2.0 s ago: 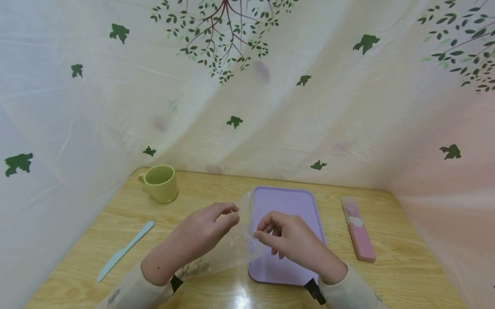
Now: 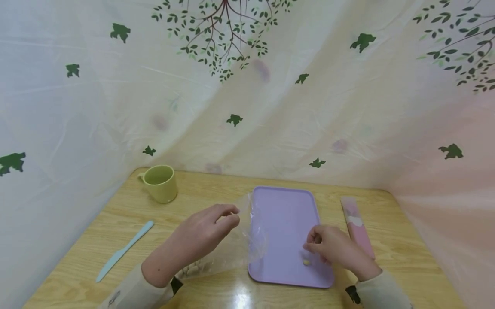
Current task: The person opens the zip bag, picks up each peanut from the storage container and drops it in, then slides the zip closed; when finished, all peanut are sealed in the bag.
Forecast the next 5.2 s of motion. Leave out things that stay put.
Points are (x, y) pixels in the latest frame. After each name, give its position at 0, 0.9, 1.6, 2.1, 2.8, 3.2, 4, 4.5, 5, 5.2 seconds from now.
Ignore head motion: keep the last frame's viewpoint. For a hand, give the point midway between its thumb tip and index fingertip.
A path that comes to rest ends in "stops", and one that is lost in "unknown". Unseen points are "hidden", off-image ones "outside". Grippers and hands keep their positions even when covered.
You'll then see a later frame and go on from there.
clear plastic zip bag: (227, 245) (227, 244) (228, 244) (228, 243) (230, 243) (233, 243) (236, 241) (236, 237) (230, 234) (228, 230)
peanut in shell: (306, 262) hidden (292, 227) (276, 220) (259, 232) hidden hidden hidden hidden hidden
left hand: (235, 219) (236, 219) (238, 219) (238, 218) (240, 217) (242, 218) (243, 217) (245, 212) (241, 203) (233, 186)
right hand: (307, 248) (305, 265) (292, 229) (277, 222) (259, 233) (262, 232) (274, 235) (267, 251) (263, 248) (262, 250)

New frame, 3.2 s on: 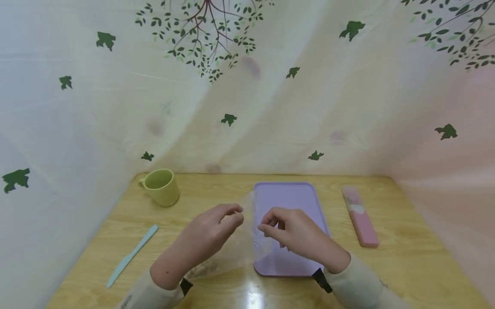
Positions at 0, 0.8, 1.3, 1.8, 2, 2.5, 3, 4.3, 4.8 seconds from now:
clear plastic zip bag: (232, 244) (234, 241) (235, 237) (229, 234) (227, 231) (225, 232) (229, 230) (230, 225) (232, 226)
left hand: (240, 218) (241, 217) (242, 212) (238, 203) (229, 187) (234, 183) (221, 189) (202, 190) (213, 199)
right hand: (261, 230) (273, 232) (266, 249) (263, 246) (261, 248) (259, 249) (266, 229) (272, 207) (266, 207)

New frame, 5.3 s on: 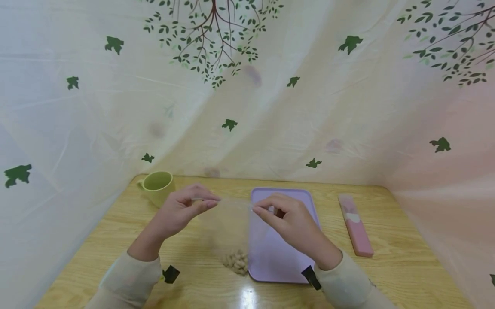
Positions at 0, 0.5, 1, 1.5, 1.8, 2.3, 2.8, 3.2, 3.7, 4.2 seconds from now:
clear plastic zip bag: (230, 231) (228, 233) (228, 236) (229, 238) (229, 238) (229, 239) (229, 239) (224, 231) (221, 224) (219, 225)
left hand: (215, 204) (214, 205) (221, 211) (226, 216) (227, 216) (229, 217) (231, 217) (220, 197) (209, 183) (203, 184)
right hand: (254, 211) (254, 215) (247, 217) (244, 218) (243, 220) (240, 221) (237, 221) (250, 195) (267, 192) (275, 194)

